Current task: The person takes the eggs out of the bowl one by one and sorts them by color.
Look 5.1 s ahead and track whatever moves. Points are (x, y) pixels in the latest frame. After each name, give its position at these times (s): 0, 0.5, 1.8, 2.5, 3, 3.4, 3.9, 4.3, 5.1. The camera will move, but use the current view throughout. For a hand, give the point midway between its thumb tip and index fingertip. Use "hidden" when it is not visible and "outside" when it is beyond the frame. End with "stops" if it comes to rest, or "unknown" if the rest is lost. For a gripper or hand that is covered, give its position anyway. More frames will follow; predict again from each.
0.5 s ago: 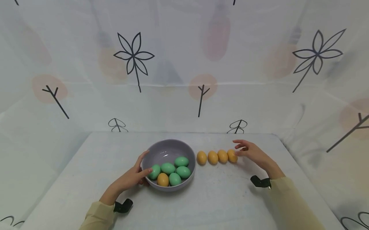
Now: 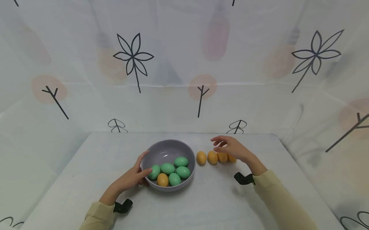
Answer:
yellow egg: (163, 180) (163, 180) (163, 182) (166, 182) (166, 180) (169, 174) (173, 169) (179, 161) (204, 150)
right hand: (218, 146) (192, 150) (168, 182) (171, 185) (170, 182) (173, 176) (177, 170) (184, 162) (209, 151)

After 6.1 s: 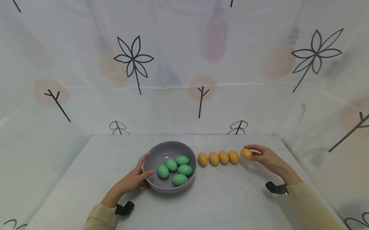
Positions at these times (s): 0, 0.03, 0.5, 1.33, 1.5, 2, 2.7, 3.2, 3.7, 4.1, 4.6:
right hand: (251, 153) (251, 154) (250, 157) (251, 156) (251, 156) (250, 156) (252, 152) (245, 139) (208, 143) (181, 145) (169, 153)

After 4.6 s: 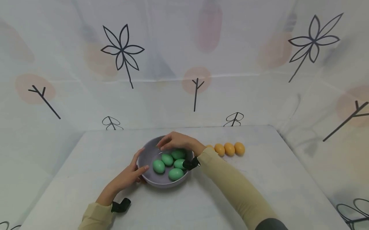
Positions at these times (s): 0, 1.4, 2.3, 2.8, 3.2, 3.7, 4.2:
green egg: (167, 159) (167, 158) (169, 149) (185, 147) (196, 154) (203, 168) (203, 176)
right hand: (164, 149) (169, 159) (172, 149) (188, 147) (200, 154) (208, 167) (208, 174)

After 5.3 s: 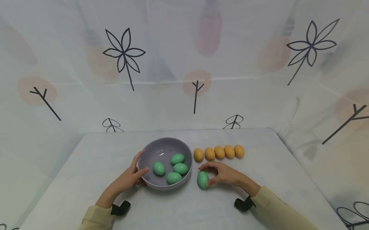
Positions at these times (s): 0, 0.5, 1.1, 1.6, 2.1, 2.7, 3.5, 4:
green egg: (178, 159) (178, 159) (178, 159) (178, 159) (178, 159) (176, 162) (173, 169) (173, 168)
right hand: (208, 177) (209, 172) (191, 154) (178, 152) (177, 156) (180, 164) (177, 170) (176, 169)

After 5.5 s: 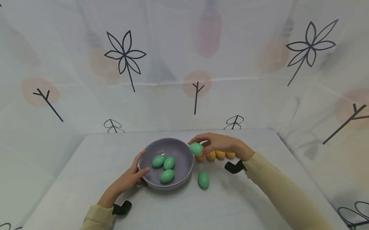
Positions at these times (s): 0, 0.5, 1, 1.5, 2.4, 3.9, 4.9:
green egg: (197, 149) (210, 153) (215, 164) (218, 175) (216, 179) stops
right hand: (200, 150) (214, 155) (219, 166) (223, 177) (222, 179) (222, 174) (202, 158)

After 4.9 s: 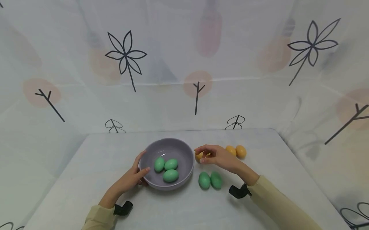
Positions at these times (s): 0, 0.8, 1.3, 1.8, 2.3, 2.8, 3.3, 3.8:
green egg: (159, 164) (159, 164) (159, 164) (157, 169) (158, 169) (157, 165) (161, 158) (170, 152)
right hand: (203, 158) (167, 156) (163, 163) (163, 168) (161, 170) (160, 165) (164, 158) (174, 153)

